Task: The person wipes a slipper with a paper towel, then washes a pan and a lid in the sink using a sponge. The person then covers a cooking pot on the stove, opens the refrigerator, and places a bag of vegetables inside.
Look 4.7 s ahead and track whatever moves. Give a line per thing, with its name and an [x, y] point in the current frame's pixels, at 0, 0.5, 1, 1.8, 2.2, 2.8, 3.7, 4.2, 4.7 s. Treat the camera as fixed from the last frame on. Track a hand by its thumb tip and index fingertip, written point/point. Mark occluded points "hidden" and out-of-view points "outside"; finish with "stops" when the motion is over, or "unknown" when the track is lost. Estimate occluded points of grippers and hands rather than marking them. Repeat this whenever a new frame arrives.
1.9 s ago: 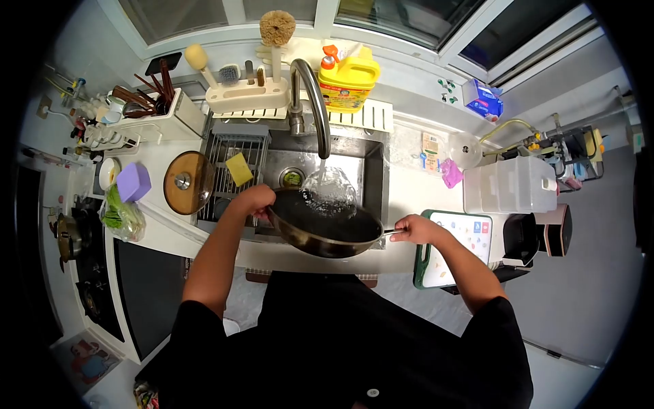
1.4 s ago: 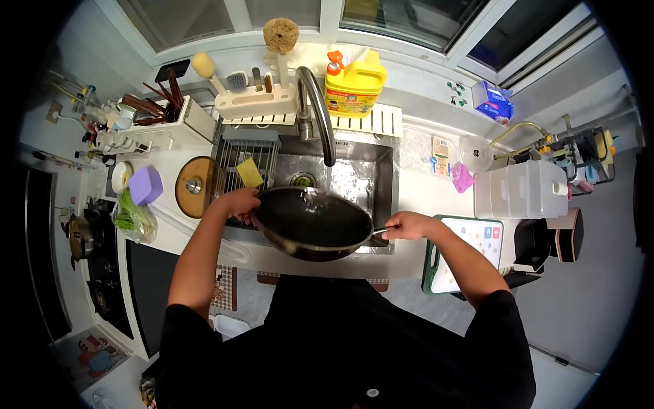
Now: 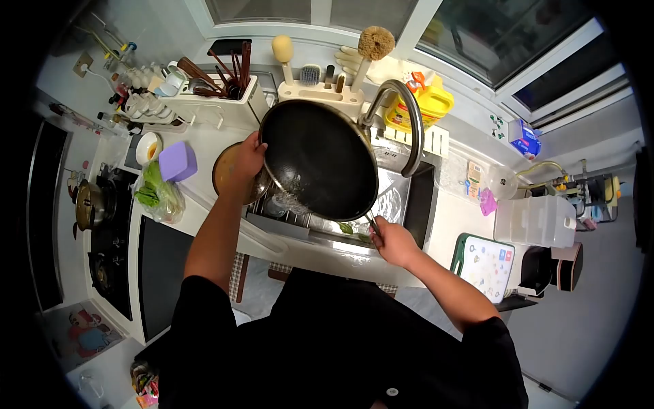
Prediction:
black wok with metal handle: [318, 161] [351, 183] [390, 212] [405, 240] [370, 225] [126, 246] [87, 283] [86, 278] [86, 275]
left hand: [267, 144]/[267, 135] [300, 165]/[299, 159] [334, 188]/[345, 182] [303, 160]/[311, 149] [200, 236]/[203, 226] [186, 330]/[187, 323] [166, 367]/[166, 361] [151, 349]/[151, 343] [145, 314]/[148, 309]
right hand: [376, 234]/[380, 229] [404, 245]/[408, 241] [442, 262]/[444, 260] [456, 288]/[457, 282] [425, 277]/[428, 272] [189, 302]/[191, 299] [101, 301]/[104, 298] [100, 301]/[105, 295] [153, 270]/[156, 267]

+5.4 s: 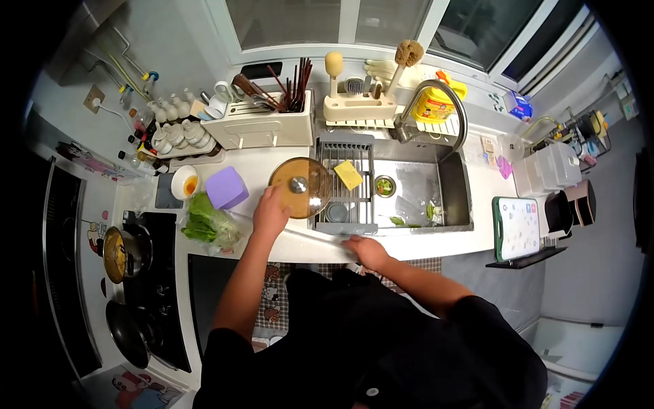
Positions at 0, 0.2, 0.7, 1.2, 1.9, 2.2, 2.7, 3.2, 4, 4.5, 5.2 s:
amber glass lid with metal knob: [299, 188] [301, 187] [326, 198] [398, 191] [408, 191] [414, 192] [404, 197] [421, 190] [425, 208] stops
yellow sponge: [348, 175] [348, 175] [348, 175] [348, 175] [348, 175] [348, 175] [348, 175] [353, 164] [441, 200] [421, 205] [417, 195]
left hand: [288, 206]/[284, 187] [305, 194]/[305, 177] [325, 177]/[328, 172] [384, 176]/[399, 176] [405, 192]/[400, 184] [408, 191]/[404, 186] [392, 186]/[389, 183] [359, 170]/[352, 157] [441, 213]/[443, 201] [436, 223]/[425, 209] [420, 208]/[417, 196]
right hand: [357, 252]/[345, 244] [352, 252]/[342, 244] [409, 228]/[408, 222] [428, 189]/[424, 181] [433, 158]/[429, 143] [426, 186]/[421, 172] [424, 180]/[420, 182] [437, 186]/[435, 177] [446, 208]/[441, 196] [446, 209]/[440, 195] [445, 213]/[444, 199]

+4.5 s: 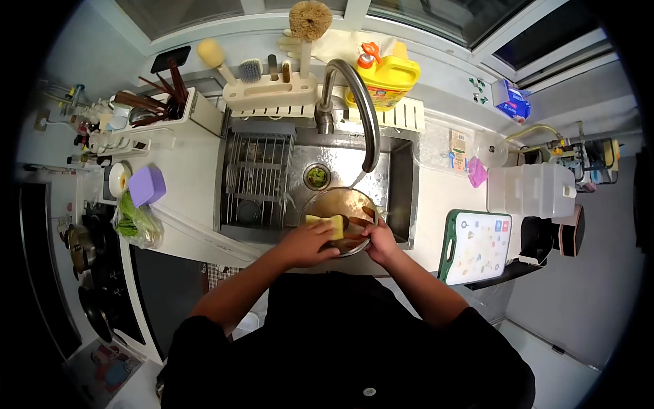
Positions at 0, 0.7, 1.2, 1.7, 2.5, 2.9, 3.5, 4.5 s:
amber glass lid with metal knob: [341, 221] [341, 222] [325, 223] [266, 207] [319, 200] [331, 206] [331, 204] [342, 206]
yellow sponge: [326, 226] [323, 212] [308, 219] [258, 215] [336, 215] [328, 180] [350, 210] [312, 200]
left hand: [336, 255]/[333, 230] [322, 230]/[323, 213] [297, 233]/[301, 223] [250, 228]/[240, 221] [331, 257]/[343, 224] [335, 220]/[335, 187] [355, 254]/[363, 219] [307, 181]/[330, 180]
right hand: [364, 231]/[363, 209] [356, 240]/[364, 219] [354, 218]/[342, 223] [327, 124]/[351, 129] [359, 204]/[348, 195] [365, 211]/[359, 202] [375, 202]/[358, 199] [368, 202]/[369, 205]

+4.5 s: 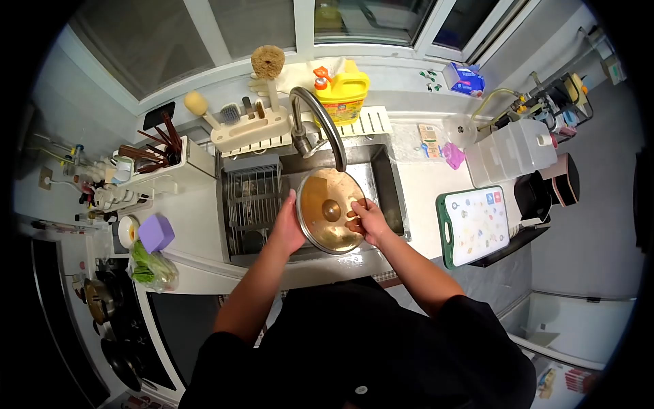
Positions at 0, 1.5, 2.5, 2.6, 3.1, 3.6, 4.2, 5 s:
amber glass lid with metal knob: [331, 210] [332, 206] [323, 201] [317, 202] [326, 214] [329, 217] [328, 224] [325, 215]
yellow sponge: [302, 209] [299, 211] [298, 219] [293, 216] [329, 201] [313, 208] [330, 192] [345, 207]
left hand: [294, 192]/[314, 188] [304, 190]/[301, 195] [296, 200]/[294, 206] [293, 195]/[288, 201] [338, 193]/[322, 180] [319, 202]/[300, 184] [339, 195]/[324, 164] [356, 218]/[341, 185]
right hand: [354, 202]/[356, 206] [360, 199]/[356, 201] [358, 195]/[351, 210] [347, 202]/[349, 205] [337, 194]/[330, 195] [332, 201]/[319, 202] [331, 211]/[316, 208] [330, 202]/[316, 197]

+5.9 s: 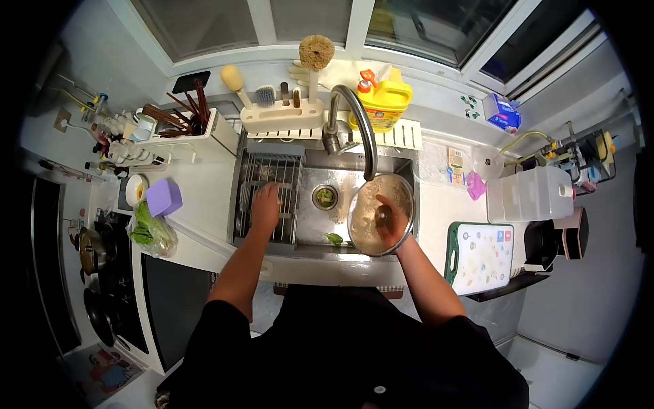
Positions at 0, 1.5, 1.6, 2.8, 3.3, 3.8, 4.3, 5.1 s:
amber glass lid with metal knob: [381, 214] [329, 201] [327, 202] [341, 203] [345, 210] [342, 206] [352, 202] [334, 199]
left hand: [283, 203]/[277, 185] [312, 210]/[309, 205] [312, 213]/[309, 206] [324, 208]/[326, 195] [323, 211]/[317, 202] [362, 223]/[359, 207] [336, 195]/[347, 198] [316, 205]/[326, 207]
right hand: [385, 201]/[378, 201] [347, 203]/[348, 198] [343, 202]/[345, 197] [357, 200]/[359, 203] [366, 198]/[360, 182] [360, 192]/[356, 187] [354, 208]/[356, 188] [355, 209]/[359, 191]

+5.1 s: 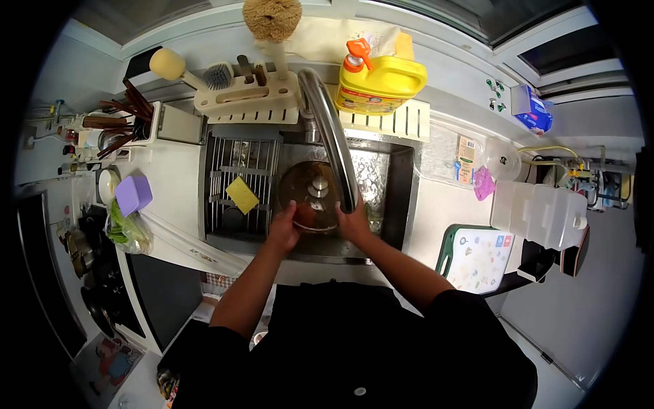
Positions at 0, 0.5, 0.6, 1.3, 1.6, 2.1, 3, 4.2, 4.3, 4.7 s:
amber glass lid with metal knob: [313, 195] [329, 189] [336, 189] [348, 204] [356, 213] [327, 208] [337, 207] [323, 207] [329, 208] [345, 205]
left hand: [291, 202]/[304, 203] [302, 195]/[309, 191] [303, 188]/[314, 187] [318, 195]/[323, 197] [328, 194]/[333, 195] [310, 196]/[315, 198] [324, 212]/[326, 206] [297, 207]/[301, 196] [299, 204]/[301, 196] [317, 182]/[314, 178]
right hand: [338, 209]/[344, 187] [361, 177]/[357, 182] [370, 185]/[365, 188] [384, 187]/[374, 192] [388, 182]/[376, 186] [330, 175]/[334, 172] [358, 186]/[352, 189] [348, 199]/[346, 188] [355, 202]/[350, 189] [372, 201]/[365, 189]

